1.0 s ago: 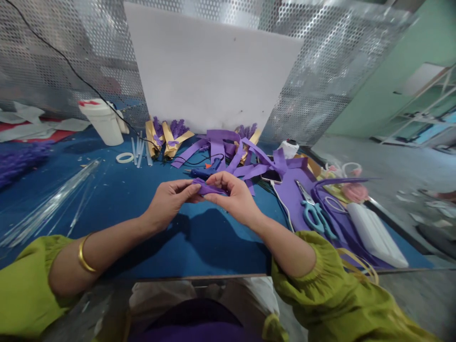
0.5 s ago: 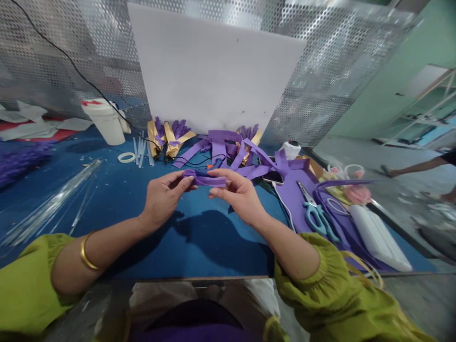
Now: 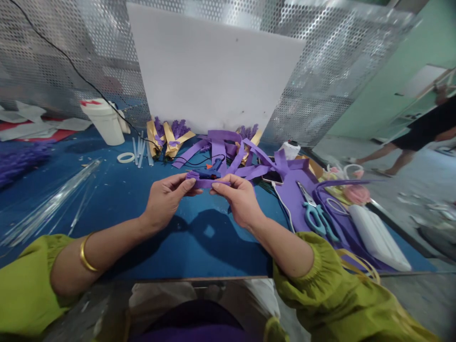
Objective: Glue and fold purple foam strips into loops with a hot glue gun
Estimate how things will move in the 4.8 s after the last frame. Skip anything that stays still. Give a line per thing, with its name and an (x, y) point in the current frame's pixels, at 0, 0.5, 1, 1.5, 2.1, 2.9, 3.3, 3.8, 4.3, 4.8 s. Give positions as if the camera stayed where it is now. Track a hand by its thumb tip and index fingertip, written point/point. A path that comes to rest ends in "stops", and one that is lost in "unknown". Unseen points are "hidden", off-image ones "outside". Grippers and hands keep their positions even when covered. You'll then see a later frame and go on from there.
purple foam strip: (205, 183) (205, 182) (200, 195) (205, 189) (204, 202) (186, 190) (176, 213) (172, 214) (176, 224) (171, 223)
left hand: (199, 180)/(198, 178) (197, 177)/(195, 178) (207, 190)/(207, 190) (213, 198)/(212, 188) (205, 208)/(194, 212) (208, 204)/(211, 197) (156, 209)/(157, 209) (144, 222)/(151, 203) (139, 222)/(152, 218) (147, 223)/(158, 221)
right hand: (211, 185)/(217, 186) (214, 184)/(223, 183) (200, 195)/(206, 194) (208, 194)/(200, 185) (200, 206)/(201, 203) (207, 209)/(203, 193) (230, 213)/(227, 203) (236, 228)/(233, 223) (216, 166)/(205, 165) (216, 164)/(203, 162)

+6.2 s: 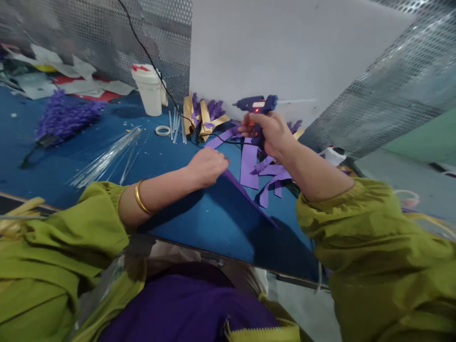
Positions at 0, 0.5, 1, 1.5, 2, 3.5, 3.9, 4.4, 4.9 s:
purple foam strip: (232, 178) (252, 179) (221, 194) (207, 188) (203, 187) (204, 187) (204, 187) (206, 187) (208, 188)
blue hot glue gun: (256, 105) (261, 109) (218, 149) (201, 166) (198, 166) (201, 167) (201, 167) (203, 168) (207, 169)
left hand: (217, 171)/(221, 170) (255, 185)/(248, 184) (187, 198)/(186, 184) (190, 203)/(184, 184) stops
right hand: (247, 115)/(245, 118) (249, 118)/(249, 121) (212, 159)/(213, 164) (198, 173)/(205, 184) (196, 173)/(211, 185) (198, 174)/(220, 183) (198, 174)/(223, 184) (200, 175)/(225, 184) (204, 175)/(230, 187)

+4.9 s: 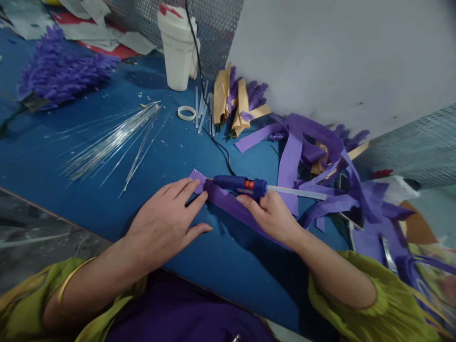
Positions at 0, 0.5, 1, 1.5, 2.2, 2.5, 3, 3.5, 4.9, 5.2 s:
purple foam strip: (236, 209) (236, 210) (239, 211) (239, 211) (241, 213) (241, 213) (240, 212) (239, 212) (244, 214) (249, 217)
blue hot glue gun: (242, 185) (243, 186) (250, 190) (247, 188) (249, 191) (251, 191) (247, 189) (249, 190) (258, 197) (283, 194)
right hand: (236, 194)/(267, 215) (237, 194)/(269, 217) (243, 198)/(276, 219) (240, 195)/(271, 218) (242, 200)/(273, 217) (243, 199)/(275, 219) (238, 197)/(270, 217) (241, 198)/(273, 220) (249, 204)/(272, 220) (268, 202)/(273, 210)

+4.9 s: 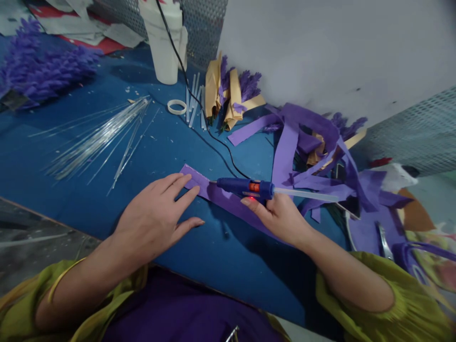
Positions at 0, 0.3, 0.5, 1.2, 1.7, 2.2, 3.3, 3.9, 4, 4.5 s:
purple foam strip: (237, 207) (242, 210) (246, 213) (248, 215) (255, 213) (254, 221) (245, 262) (242, 255) (242, 257) (238, 254)
blue hot glue gun: (247, 188) (269, 182) (263, 172) (259, 164) (258, 168) stops
left hand: (201, 218)/(199, 188) (201, 218)/(199, 188) (202, 218)/(199, 188) (201, 217)/(197, 188) (187, 202)/(187, 183) (181, 210)/(175, 202) (177, 243)/(176, 222) (165, 246)/(169, 229) (164, 245)/(169, 236) (166, 246)/(165, 243)
right hand: (241, 197)/(265, 212) (260, 194)/(266, 202) (266, 189)/(258, 173) (278, 170)/(260, 157) (229, 209)/(231, 202) (229, 204)/(227, 203) (225, 259)/(216, 256) (232, 253)/(236, 264) (218, 258)/(235, 261) (202, 250)/(220, 254)

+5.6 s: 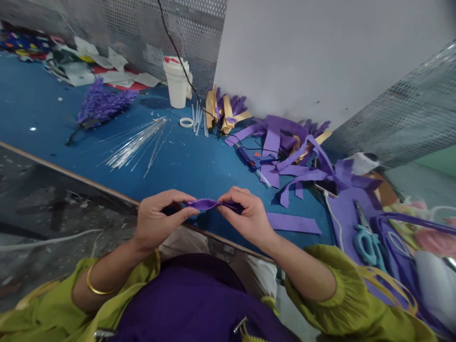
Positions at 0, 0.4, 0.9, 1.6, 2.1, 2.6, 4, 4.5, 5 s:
purple foam strip: (232, 206) (232, 208) (232, 211) (233, 213) (232, 217) (233, 214) (240, 211) (241, 208) (243, 206)
left hand: (196, 205)/(196, 203) (192, 202)/(193, 206) (203, 212)/(201, 199) (202, 213)/(204, 200) (208, 216)/(209, 208) (211, 215)/(210, 208) (199, 198)/(198, 199) (193, 192)/(192, 193) (153, 159)/(153, 187)
right hand: (218, 204)/(216, 207) (218, 205)/(217, 209) (219, 207)/(216, 211) (219, 209)/(216, 213) (218, 210)/(215, 213) (217, 213)/(216, 205) (222, 207)/(223, 195) (224, 205)/(226, 194) (226, 203)/(228, 194)

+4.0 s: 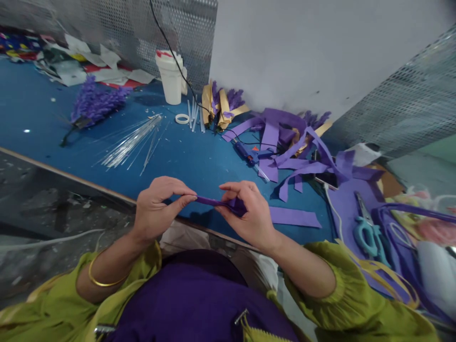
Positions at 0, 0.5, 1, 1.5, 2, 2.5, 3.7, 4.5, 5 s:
purple foam strip: (237, 206) (238, 203) (240, 201) (235, 204) (238, 203) (242, 198) (249, 190) (251, 169) (222, 179)
left hand: (195, 195)/(194, 195) (188, 189)/(188, 189) (146, 156)/(148, 186) (216, 199)/(214, 199) (166, 160)/(167, 179) (79, 123)/(94, 136) (217, 169)/(217, 175) (222, 143)/(224, 143) (237, 132)/(237, 134)
right hand: (219, 203)/(220, 191) (221, 201)/(222, 190) (223, 199)/(225, 189) (221, 202)/(219, 190) (221, 200)/(222, 189) (224, 194)/(227, 184) (232, 186)/(237, 175) (269, 154)/(257, 149) (262, 158)/(253, 152)

